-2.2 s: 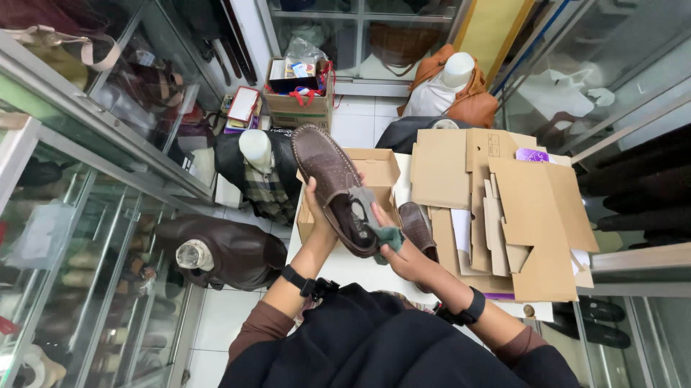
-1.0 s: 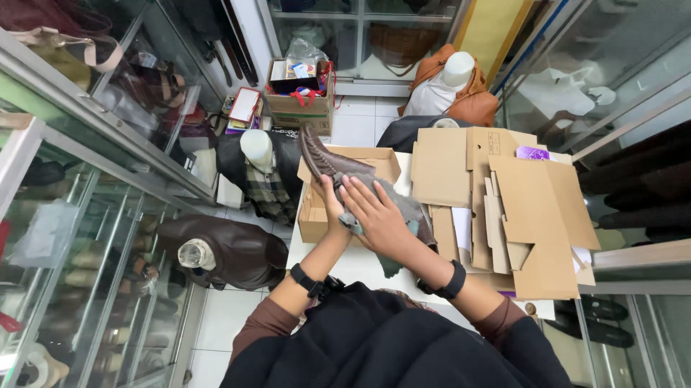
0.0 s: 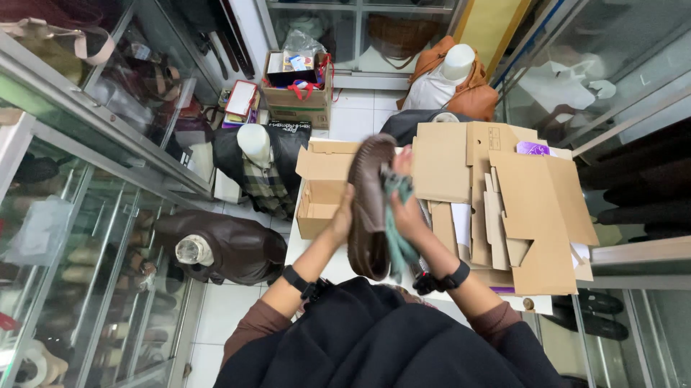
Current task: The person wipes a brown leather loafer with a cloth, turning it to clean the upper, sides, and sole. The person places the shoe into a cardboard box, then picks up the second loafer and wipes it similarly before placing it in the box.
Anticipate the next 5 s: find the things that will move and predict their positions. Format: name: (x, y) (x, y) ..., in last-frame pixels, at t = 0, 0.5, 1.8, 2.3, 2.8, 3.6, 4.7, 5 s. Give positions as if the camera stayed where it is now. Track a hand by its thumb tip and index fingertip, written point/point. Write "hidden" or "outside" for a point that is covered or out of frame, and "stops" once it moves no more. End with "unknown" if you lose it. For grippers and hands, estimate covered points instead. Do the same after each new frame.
brown leather loafer: (369, 207) (338, 185) (334, 177) (323, 194) (328, 196) (331, 208) stops
green-grey cloth: (396, 221) (380, 251) (357, 253) stops
left hand: (343, 184)/(371, 183) (310, 176)/(343, 173) (329, 235)/(328, 219) (322, 234)/(324, 231) (323, 237)/(326, 232) (333, 240)/(337, 194) (380, 196)/(369, 197) (377, 200)/(375, 198)
right hand: (388, 194)/(391, 157) (369, 233)/(362, 200) (360, 190)/(351, 164) (349, 202)/(340, 184) (351, 203)/(342, 186) (345, 226)/(347, 197) (382, 202)/(384, 198) (384, 205)/(386, 208)

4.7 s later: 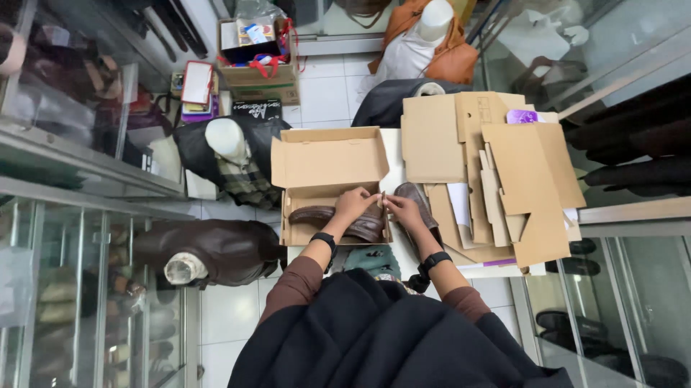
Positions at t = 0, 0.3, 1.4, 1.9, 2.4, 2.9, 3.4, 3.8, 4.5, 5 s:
brown leather loafer: (337, 222) (337, 222) (337, 222) (337, 222) (337, 222) (337, 222) (324, 217) (325, 208) (330, 209) (346, 205)
open cardboard shoebox: (333, 186) (332, 188) (333, 190) (337, 194) (335, 190) (334, 185) (334, 185) (340, 193) (342, 194) (349, 191)
left hand: (380, 197)/(368, 198) (377, 200)/(373, 197) (379, 210)/(378, 206) (380, 209)/(380, 203) (384, 206)/(376, 207) (387, 208)/(382, 211) (385, 223)/(382, 215) (383, 236)/(383, 217) (381, 242)/(382, 224) (383, 248)/(382, 230)
right hand: (383, 202)/(383, 197) (384, 202)/(386, 204) (382, 205)/(385, 209) (389, 204)/(389, 209) (383, 206)/(386, 208) (379, 200)/(377, 192) (338, 230)/(339, 206) (337, 222)/(336, 200) (328, 223)/(328, 191) (327, 200)/(321, 189)

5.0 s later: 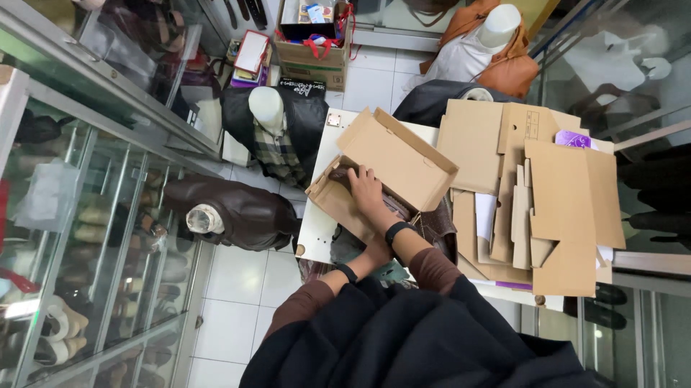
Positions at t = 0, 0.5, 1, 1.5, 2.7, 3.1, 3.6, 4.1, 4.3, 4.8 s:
brown leather loafer: (373, 194) (332, 200) stops
brown leather loafer: (438, 227) (438, 227) (439, 223) (438, 221) (288, 198) (296, 207) (350, 197) (376, 182) (388, 197) (396, 199)
green-grey cloth: (387, 273) (387, 273) (387, 273) (387, 273) (349, 255) (352, 259) (424, 192) (388, 176) (409, 158) (410, 167)
open cardboard shoebox: (378, 181) (376, 176) (379, 179) (368, 173) (363, 180) stops
left hand: (400, 245)/(402, 227) (392, 210)/(395, 206) (320, 179)/(316, 181) (316, 200)/(309, 195) (275, 202)/(292, 194) (283, 204)/(299, 201) (317, 173)/(351, 174) (353, 160)/(376, 151) (371, 176)/(379, 145) (380, 174)/(384, 142)
right hand: (354, 185)/(351, 173) (422, 198)/(420, 190) (427, 254)/(460, 219) (428, 255)/(457, 215) (364, 264)/(350, 244) (360, 270)/(356, 251) (428, 192)/(430, 175) (387, 189)/(379, 158) (393, 171)/(400, 141) (399, 173)/(414, 139)

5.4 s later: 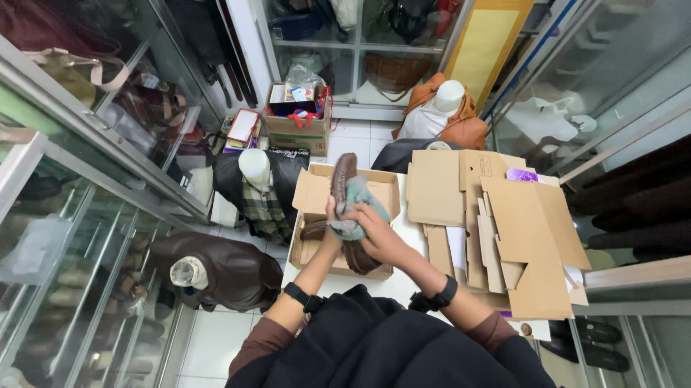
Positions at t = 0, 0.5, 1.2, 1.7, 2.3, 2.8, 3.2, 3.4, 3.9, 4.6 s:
brown leather loafer: (352, 216) (350, 229) (365, 243) (366, 231) (359, 233) (357, 237) (360, 234) (357, 234) (360, 247) (348, 232)
green-grey cloth: (356, 210) (391, 195) (356, 195) (366, 188) (362, 187) (352, 202) (364, 184) (351, 215) (359, 211) (381, 216)
left hand: (331, 197)/(352, 190) (325, 207)/(351, 204) (338, 214)/(353, 200) (346, 210)/(349, 191) (347, 212)/(350, 197) (339, 210)/(349, 195) (345, 206)/(359, 196) (347, 214)/(355, 201) (360, 232)/(358, 212) (325, 220)/(353, 216)
right hand: (365, 231)/(352, 207) (399, 188)/(387, 170) (343, 228)/(351, 187) (363, 209)/(366, 172) (371, 205)/(362, 172) (360, 208)/(351, 182) (370, 197)/(363, 170) (361, 236)/(334, 216) (359, 234)/(342, 215) (373, 232)/(370, 218)

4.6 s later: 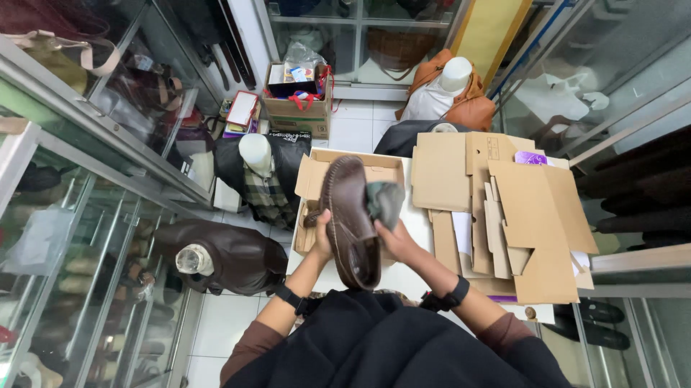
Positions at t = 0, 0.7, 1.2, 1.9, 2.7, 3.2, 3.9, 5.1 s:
brown leather loafer: (351, 221) (341, 202) (349, 217) (357, 214) (358, 210) (362, 210) (385, 242) (336, 194)
green-grey cloth: (384, 204) (358, 228) (361, 208) (366, 204) (363, 230) (368, 229) (398, 182) (357, 240)
left hand: (327, 210)/(356, 204) (323, 190)/(348, 193) (339, 197)/(353, 195) (344, 194)/(355, 185) (330, 193)/(342, 183) (336, 193)/(347, 184) (363, 210)/(366, 201) (327, 197)/(317, 175)
right hand: (376, 221)/(373, 206) (360, 243)/(350, 223) (362, 223)/(364, 197) (372, 210)/(369, 190) (378, 242)/(354, 232) (381, 243)/(358, 228) (396, 186)/(402, 167) (360, 276)/(341, 240)

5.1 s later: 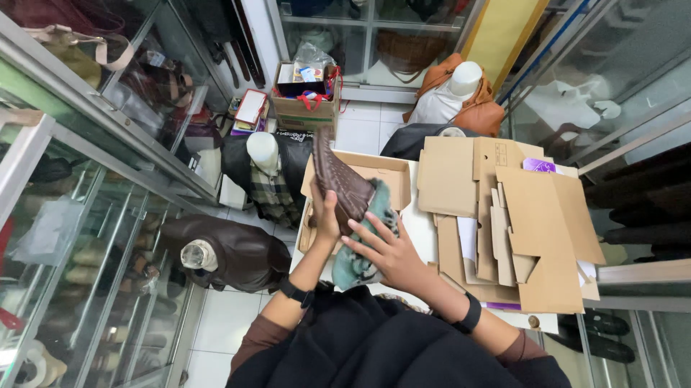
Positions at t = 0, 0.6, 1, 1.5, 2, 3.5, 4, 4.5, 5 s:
brown leather loafer: (343, 192) (324, 187) (340, 189) (349, 184) (352, 189) (378, 222) (380, 226) (370, 209) (368, 212)
green-grey cloth: (363, 239) (373, 236) (418, 203) (371, 249) (371, 246) (401, 186) (416, 181) (381, 221) (377, 219)
left hand: (334, 194)/(326, 172) (300, 191)/(315, 173) (315, 206)/(331, 185) (325, 177)/(354, 172) (332, 181)/(345, 168) (366, 203)/(368, 187) (369, 208)/(373, 189) (344, 194)/(350, 175) (338, 200)/(347, 180)
right hand: (364, 275)/(347, 238) (375, 246)/(359, 226) (387, 230)/(397, 186) (365, 258)/(361, 231) (367, 267)/(358, 235) (394, 194)/(405, 157) (406, 184)/(426, 152) (372, 241)/(371, 206) (374, 234)/(362, 199)

